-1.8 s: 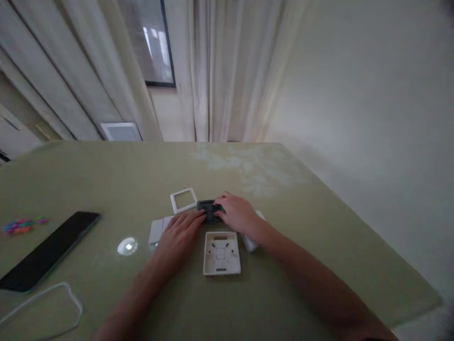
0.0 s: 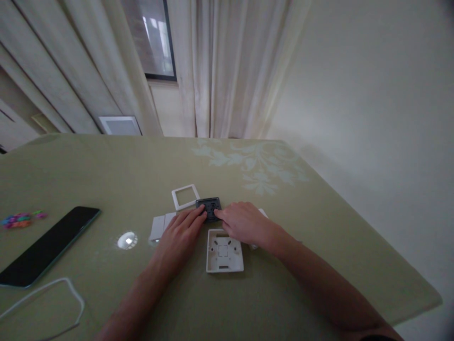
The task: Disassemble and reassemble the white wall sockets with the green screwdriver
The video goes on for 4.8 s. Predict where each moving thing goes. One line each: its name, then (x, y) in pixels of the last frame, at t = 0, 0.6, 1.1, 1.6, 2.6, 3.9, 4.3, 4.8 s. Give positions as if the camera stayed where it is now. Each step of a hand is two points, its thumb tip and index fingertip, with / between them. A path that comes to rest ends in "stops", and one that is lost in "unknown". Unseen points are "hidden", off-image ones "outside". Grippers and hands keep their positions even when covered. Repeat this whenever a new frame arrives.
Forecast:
green-handled screwdriver: hidden (273, 199) (262, 230) (253, 228) (343, 226) (393, 225) (402, 225) (354, 225)
white plastic back box: (225, 251) (225, 251) (223, 248) (224, 249) (136, 202) (145, 205) stops
white wall socket: (258, 229) (258, 229) (258, 229) (258, 229) (258, 229) (258, 229) (258, 229) (245, 243)
white square cover frame: hidden (259, 228) (259, 228) (259, 228) (259, 228) (213, 175) (220, 185) (218, 185)
dark gray switch module: (209, 208) (196, 209) stops
left hand: (195, 225)/(206, 215) (191, 224)/(194, 215) (227, 266)/(223, 226) (228, 264)/(224, 228) (145, 202)/(129, 189) (216, 185)/(208, 164) (226, 179)/(217, 163) (246, 255)/(249, 224)
right hand: (222, 221)/(219, 219) (246, 177)/(240, 177) (259, 195)/(258, 220) (239, 210)/(245, 228) (432, 183)/(394, 228) outside outside (398, 170)/(360, 207)

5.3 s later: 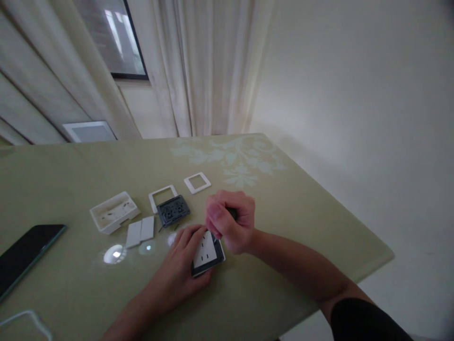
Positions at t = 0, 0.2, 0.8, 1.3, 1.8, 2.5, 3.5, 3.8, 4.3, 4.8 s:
green-handled screwdriver: (230, 216) (220, 222) (235, 217) (235, 227) (230, 227) (209, 213) (207, 212) (197, 228) (209, 215) (210, 229)
white wall socket: (206, 251) (205, 251) (206, 258) (209, 259) (208, 267) (192, 245) (192, 245) (194, 246) (193, 245) (189, 247)
left hand: (206, 263)/(212, 229) (207, 265)/(213, 229) (205, 274)/(214, 233) (216, 282)/(220, 234) (212, 283)/(211, 245) (206, 253)/(190, 227) (205, 255)/(195, 224) (205, 257)/(199, 232) (206, 257)/(197, 226) (207, 257)/(199, 226)
right hand: (201, 214)/(215, 228) (209, 214)/(220, 227) (259, 242)/(249, 232) (248, 276)/(245, 250) (218, 278)/(230, 258) (199, 195)/(210, 200) (195, 199)/(206, 198) (189, 235)/(192, 223) (199, 216)/(212, 212) (206, 240)/(222, 228)

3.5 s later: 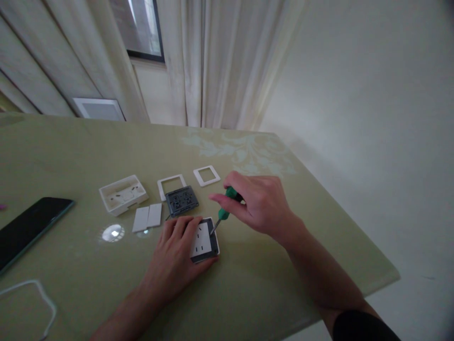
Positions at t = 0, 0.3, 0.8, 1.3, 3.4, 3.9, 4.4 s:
green-handled screwdriver: (226, 210) (217, 227) (228, 214) (227, 228) hidden (191, 227) hidden
left hand: (209, 250)/(204, 218) (210, 252)/(206, 227) (211, 252)/(205, 220) (212, 252)/(207, 221) (231, 239)/(232, 230) unknown
right hand: (216, 195)/(224, 194) (209, 233)/(211, 220) (219, 213)/(230, 210) (222, 239)/(238, 229) unknown

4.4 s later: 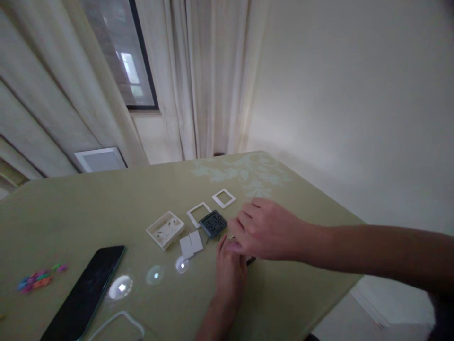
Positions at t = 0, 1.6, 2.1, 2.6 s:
green-handled screwdriver: hidden (260, 225) (250, 221) (251, 223)
right hand: (227, 245)/(238, 232) (255, 229)/(246, 220) (247, 230)/(242, 218) (246, 233)/(245, 220)

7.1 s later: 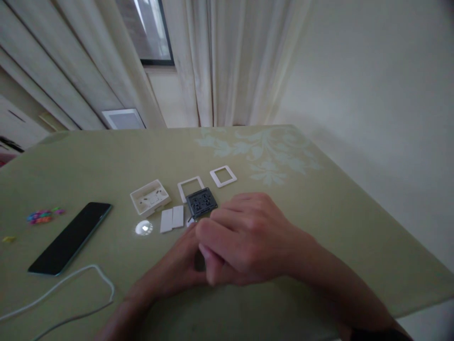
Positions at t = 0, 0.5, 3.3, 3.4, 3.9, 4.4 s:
right hand: (205, 243)/(214, 248) (212, 221)/(214, 224) (188, 241)/(206, 217) (193, 228)/(207, 217) (194, 229)/(210, 220) (185, 251)/(229, 233)

